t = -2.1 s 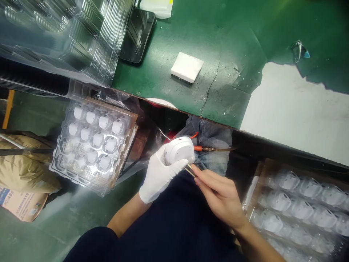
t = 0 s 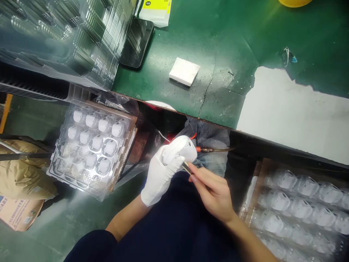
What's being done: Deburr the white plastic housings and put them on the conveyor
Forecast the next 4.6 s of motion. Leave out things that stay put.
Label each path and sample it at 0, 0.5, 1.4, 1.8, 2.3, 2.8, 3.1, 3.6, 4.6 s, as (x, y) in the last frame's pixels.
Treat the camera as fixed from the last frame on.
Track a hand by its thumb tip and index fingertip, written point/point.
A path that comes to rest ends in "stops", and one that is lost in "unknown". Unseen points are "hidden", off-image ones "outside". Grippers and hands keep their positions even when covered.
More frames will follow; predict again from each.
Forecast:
white round plastic housing: (181, 151) (181, 152) (185, 157) (182, 151) (181, 152) stops
metal deburring knife: (187, 168) (188, 170) (206, 154) (194, 168) (193, 170) (191, 172) stops
left hand: (184, 155)/(180, 147) (185, 155)/(181, 146) (194, 165)/(191, 149) (190, 161)/(185, 149) (188, 161)/(178, 156) stops
right hand: (194, 176)/(188, 163) (195, 178)/(186, 165) (199, 160)/(201, 150) (200, 175)/(196, 162) (199, 177)/(194, 165) (198, 179)/(193, 168) (198, 179)/(192, 168) stops

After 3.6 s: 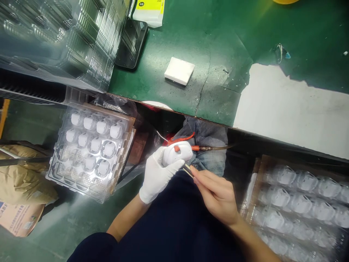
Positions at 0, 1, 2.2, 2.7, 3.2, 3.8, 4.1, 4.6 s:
white round plastic housing: (178, 154) (178, 153) (190, 158) (183, 160) (180, 153) (180, 153) (179, 153) (177, 151)
metal deburring knife: (188, 170) (188, 170) (209, 147) (206, 152) (185, 170) (185, 170) (185, 170) (191, 161)
left hand: (185, 159)/(177, 154) (185, 157)/(176, 156) (180, 161)/(186, 143) (196, 184)/(186, 142) (190, 177)/(176, 137) (190, 180)/(174, 136) (189, 179)/(173, 136) (191, 177)/(172, 137)
right hand: (196, 178)/(188, 166) (196, 178)/(187, 166) (198, 156)/(201, 151) (207, 148)/(197, 146) (191, 172)/(182, 164) (190, 173)/(182, 164) (191, 173)/(181, 163) (193, 166)/(185, 157)

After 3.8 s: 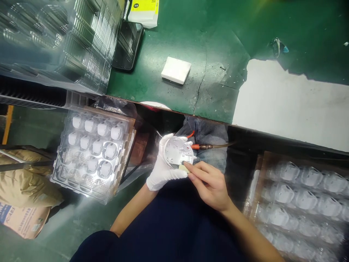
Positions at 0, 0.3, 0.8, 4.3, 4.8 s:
white round plastic housing: (178, 152) (177, 152) (176, 151) hidden (163, 139)
metal deburring knife: (185, 169) (185, 169) (191, 160) (248, 98) (248, 98)
orange air blow gun: (194, 146) (194, 146) (194, 146) (214, 158) (212, 156)
right hand: (190, 172)/(181, 163) (190, 171)/(180, 162) (192, 165)/(185, 156) (232, 170)/(221, 164) (223, 161)/(213, 161)

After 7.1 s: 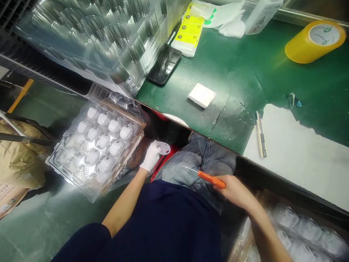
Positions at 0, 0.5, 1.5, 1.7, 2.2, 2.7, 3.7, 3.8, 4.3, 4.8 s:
white round plastic housing: (162, 148) (163, 147) (198, 171) (197, 171) (198, 169) (196, 170) (186, 168) (185, 169) (185, 171) (186, 162)
orange air blow gun: (212, 180) (188, 155) stops
left hand: (163, 147)/(162, 145) (160, 147)/(164, 139) (200, 184)/(198, 165) (199, 186)/(197, 166) (192, 162)/(195, 155) (187, 160)/(192, 151) (176, 154)/(181, 152) (177, 155)/(181, 153) (177, 156)/(181, 153) (190, 167)/(176, 145)
right hand: (218, 183)/(213, 187) (196, 162)/(195, 149) (204, 164)/(197, 155) (206, 167)/(201, 154) (206, 177)/(207, 157) (208, 164)/(208, 153) (194, 158)/(185, 153) (192, 158)/(183, 154) (192, 162)/(186, 155) (186, 171)/(196, 151)

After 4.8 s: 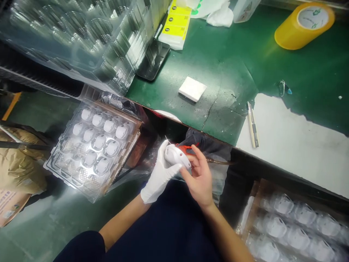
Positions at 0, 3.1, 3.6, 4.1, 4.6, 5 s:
white round plastic housing: (178, 158) (80, 151) stops
metal deburring knife: (253, 125) (253, 125) (253, 125) (253, 125) (253, 125) (255, 117)
right hand: (178, 167)/(188, 146) (204, 163)/(204, 158) outside unknown

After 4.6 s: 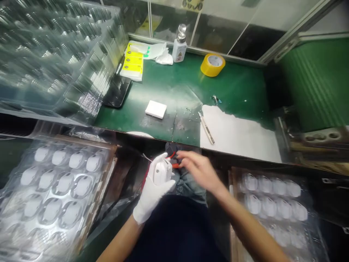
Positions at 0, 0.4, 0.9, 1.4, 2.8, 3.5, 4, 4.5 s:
white round plastic housing: (162, 172) (159, 174) (162, 168) (161, 168) (161, 170) (145, 175) (135, 186) (132, 184)
metal deburring knife: (207, 129) (203, 123) (170, 180) (170, 184) (170, 187) (172, 185) stops
left hand: (176, 180)/(165, 157) (154, 169)/(157, 160) (167, 177)/(162, 157) (168, 178)/(160, 157) (167, 179)/(162, 159) (161, 175)/(162, 161) (155, 176)/(157, 168) (153, 185)/(152, 161)
right hand: (176, 165)/(169, 158) (202, 128)/(200, 123) (176, 186)/(167, 175) (176, 189)/(165, 178) (173, 190)/(164, 182) (174, 193)/(169, 183) unknown

